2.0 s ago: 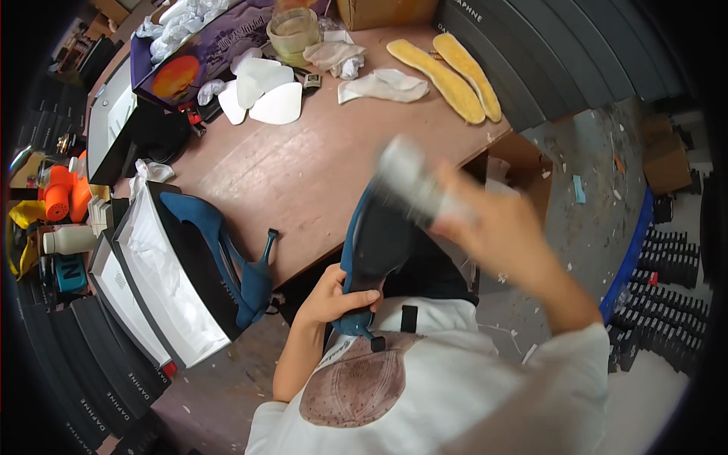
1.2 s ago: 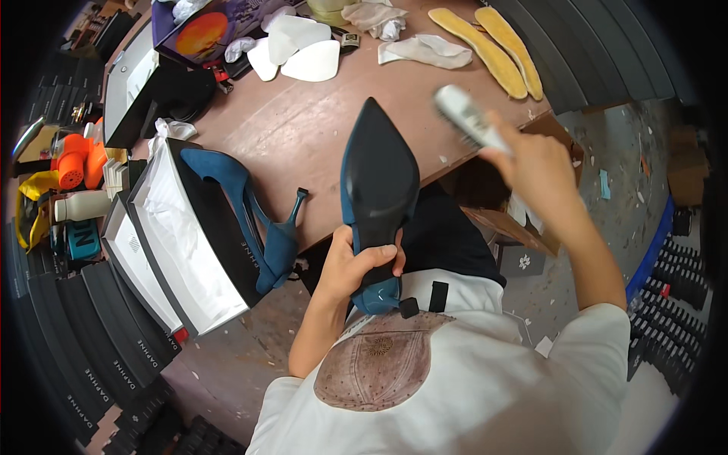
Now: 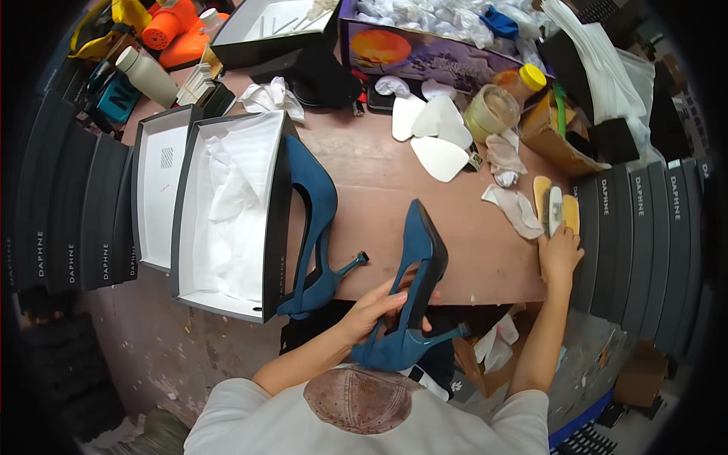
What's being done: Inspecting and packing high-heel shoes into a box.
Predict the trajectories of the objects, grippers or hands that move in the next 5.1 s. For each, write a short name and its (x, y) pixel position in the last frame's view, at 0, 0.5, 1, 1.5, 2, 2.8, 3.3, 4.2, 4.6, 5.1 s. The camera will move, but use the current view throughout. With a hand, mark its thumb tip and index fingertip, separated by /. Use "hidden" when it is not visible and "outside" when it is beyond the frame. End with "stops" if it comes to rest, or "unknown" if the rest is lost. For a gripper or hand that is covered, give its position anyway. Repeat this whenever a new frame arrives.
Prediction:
blue suede high-heel shoe: (412, 284) (415, 284) (394, 279) (388, 292) (384, 298) (377, 295) (390, 294) (423, 256) (419, 279) (431, 293)
white-handled shoe brush: (555, 216) (564, 234) stops
black polishing sponge pad: (318, 75) (318, 75) (313, 88) (379, 316) (405, 237) (368, 322) (375, 326) (483, 327) (443, 283) (509, 249)
left hand: (403, 295)/(425, 274) (415, 333)/(423, 301) (372, 310)/(401, 309) (353, 300)/(388, 319) (347, 311)/(378, 326) (325, 300)/(369, 307) (352, 291)/(390, 301) (395, 274)/(417, 274) (380, 282)/(415, 299) (375, 311)/(411, 324)
right hand: (545, 228)/(564, 213) (323, 90)/(313, 56) (328, 99)/(321, 85) (394, 337)/(378, 318) (418, 270)/(390, 246) (373, 348)/(358, 319) (392, 340)/(376, 320) (479, 346)/(474, 317) (448, 293)/(428, 278) (497, 269)/(489, 243)

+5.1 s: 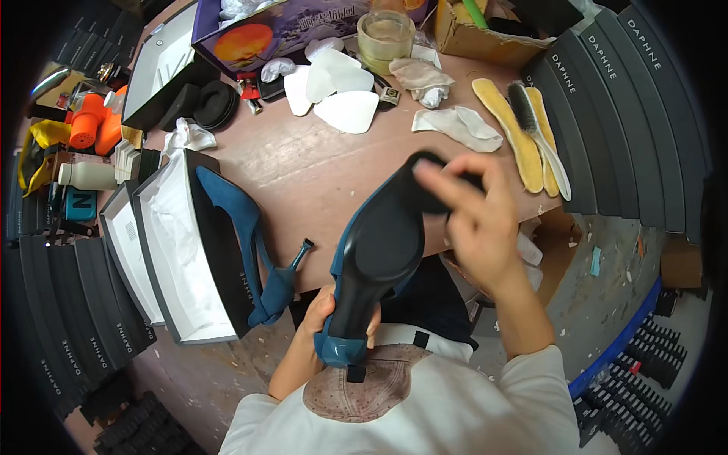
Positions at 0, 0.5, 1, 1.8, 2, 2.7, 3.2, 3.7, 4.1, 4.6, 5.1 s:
blue suede high-heel shoe: (373, 262) (413, 186) (442, 143) stops
blue suede high-heel shoe: (248, 245) (248, 245) (244, 222) (303, 267) (311, 279) (314, 284) (314, 286) (310, 293) (314, 296) (323, 294) (315, 279)
black polishing sponge pad: (438, 182) (546, 199) (495, 181) (226, 95) (206, 89) (293, 308) (292, 288) (302, 225) (300, 328) (313, 329) (319, 319)
left hand: (321, 299)/(377, 297) (399, 199)/(429, 189) (285, 265)/(228, 238) (316, 318)/(324, 266) (297, 315)/(336, 286) (294, 322)/(327, 319) (296, 326)/(327, 321) (286, 321)/(322, 324) (285, 315)/(316, 313) (293, 302)/(327, 305) (282, 283)/(321, 281)
right hand: (448, 208)/(417, 182) (542, 223)/(557, 173) (486, 203)/(498, 151) (235, 111)/(234, 105) (220, 95)/(204, 81) (323, 297)/(285, 293) (317, 282)/(285, 277) (317, 247)/(294, 239) (322, 336)/(288, 324) (338, 329)/(303, 313) (338, 317)/(301, 303)

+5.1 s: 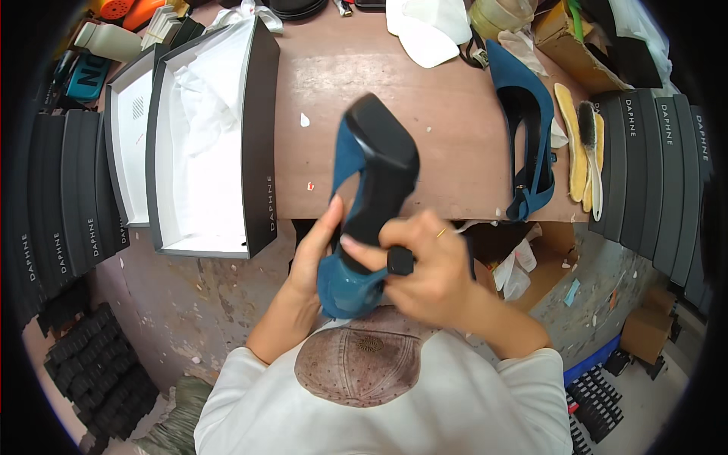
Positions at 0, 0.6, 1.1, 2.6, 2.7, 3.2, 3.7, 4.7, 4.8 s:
blue suede high-heel shoe: (526, 131) (526, 131) (526, 131) (526, 131) (526, 131) (526, 131) (483, 143) (433, 135) (433, 135)
blue suede high-heel shoe: (370, 205) (329, 158) (340, 158) (317, 181) (317, 164) (328, 160) (346, 141) (369, 136) (369, 136)
black polishing sponge pad: (370, 253) (420, 234) (515, 220) outside outside stops
white toe-shaping card insert: (428, 44) (428, 44) (428, 44) (428, 44) (428, 44) (428, 44) (428, 44) (427, 43) (438, 25)
left hand: (327, 200)/(377, 209) (350, 194)/(382, 175) (339, 191)/(376, 168) (337, 277)/(331, 169) (340, 268)/(322, 171) (356, 267)/(324, 188) (370, 250)/(360, 226) (293, 186)/(291, 177) (279, 182)/(276, 174)
right hand: (391, 255)/(364, 227) (408, 265)/(399, 223) (504, 249)/(504, 207) (280, 22)/outside (354, 81)/(335, 22) (509, 222)/(511, 209) (532, 272)/(530, 236) (445, 54)/(457, 43) (452, 44)/(464, 41)

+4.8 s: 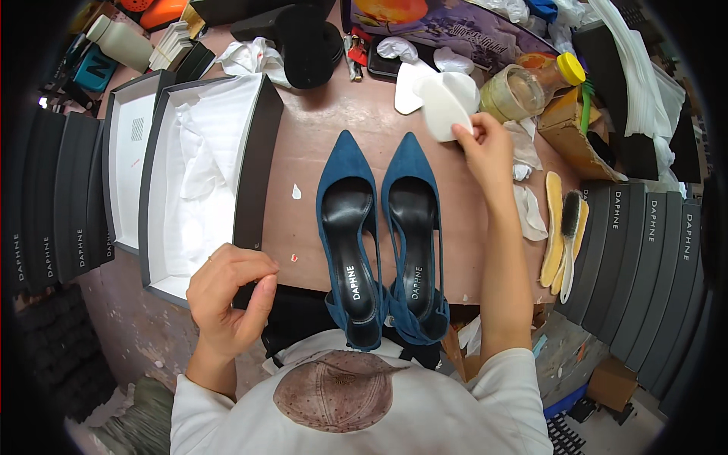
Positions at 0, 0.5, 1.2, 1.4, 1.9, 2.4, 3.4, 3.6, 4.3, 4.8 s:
white toe-shaping card insert: (446, 111) (416, 196) (415, 218) stops
white toe-shaping card insert: hidden (451, 109) (449, 57) (342, 192) (352, 220) (360, 215) stops
translucent white foam toe pad: hidden hidden (446, 119) (446, 119) (446, 119) (431, 112) (397, 201) (395, 196) stops
left hand: (270, 273)/(268, 268) (362, 165)/(369, 143) (417, 21)/(416, 20) (368, 139)/(379, 127) (343, 262)/(353, 223) (357, 247)/(334, 212) (340, 183)/(321, 175) (336, 150)/(321, 154) (328, 180)/(326, 153) (339, 184)/(325, 150)
right hand: (455, 130)/(468, 127) (414, 230)/(410, 219) (458, 188)/(464, 157) (488, 170)/(494, 144) (443, 197)/(447, 173) (434, 114)/(446, 79) (405, 200)/(400, 188) (409, 193)/(406, 182) (418, 203)/(412, 187) (411, 198)/(406, 191)

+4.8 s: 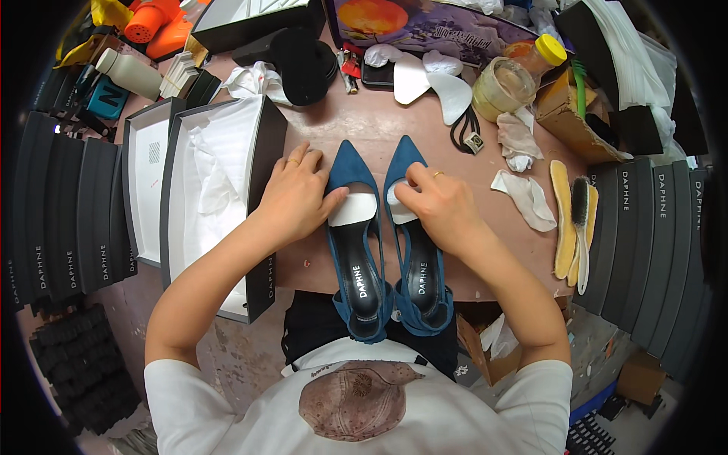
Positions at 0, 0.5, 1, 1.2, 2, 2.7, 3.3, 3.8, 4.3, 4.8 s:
translucent white foam toe pad: (397, 195) (416, 190) (406, 192) (399, 194) (400, 197) (423, 179) stops
translucent white foam toe pad: (450, 97) (446, 101) (363, 201) (348, 221) (361, 197) (352, 194) stops
crumpled white paper wad: (382, 55) (382, 55) (382, 55) (382, 55) (382, 55) (382, 55) (399, 64) (347, 236) (361, 221) (358, 208)
crumpled white paper wad: (441, 63) (441, 63) (441, 63) (441, 63) (441, 63) (430, 57) (413, 213) (408, 203) (405, 191) (423, 194)
left hand: (343, 191)/(329, 161) (353, 201)/(352, 150) (331, 220)/(350, 193) (332, 238)/(354, 212) (354, 207)/(357, 177) (379, 85)/(377, 56) (384, 71)/(389, 47) (341, 249)/(346, 223) (351, 237)/(348, 219) (345, 221)/(340, 203)
right hand: (412, 198)/(406, 191) (446, 93)/(455, 76) (416, 196)/(413, 178) (417, 200)/(411, 191) (412, 198)/(410, 192) (435, 72)/(430, 56) (407, 227)/(416, 201) (407, 223)/(420, 204) (405, 194)/(419, 176) (371, 303)/(369, 280)

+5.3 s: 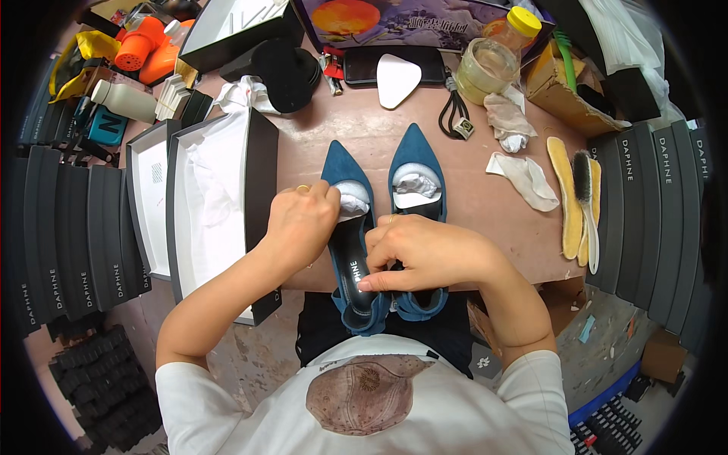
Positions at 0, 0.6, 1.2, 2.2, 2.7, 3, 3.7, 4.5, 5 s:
blue suede high-heel shoe: (354, 237) (354, 241) (339, 244) (351, 233) stops
white tissue wrapping sheet: (215, 189) (215, 189) (215, 189) (215, 189) (215, 189) (215, 189) (215, 189) (219, 186) (148, 226)
left hand: (333, 214)/(326, 206) (347, 200)/(340, 170) (314, 255)/(336, 267) (361, 305)/(355, 280) (375, 296)/(376, 278) (380, 308)/(388, 300) (325, 361)/(354, 360) (235, 203)/(214, 174) (157, 232)/(172, 205)
right hand: (366, 292)/(387, 280) (383, 254)/(382, 239) (489, 248)/(472, 230) (420, 299)/(452, 244) (395, 294)/(393, 289) (394, 305)/(390, 304) (415, 362)/(409, 375) (367, 374)/(375, 377) (213, 235)/(131, 194)

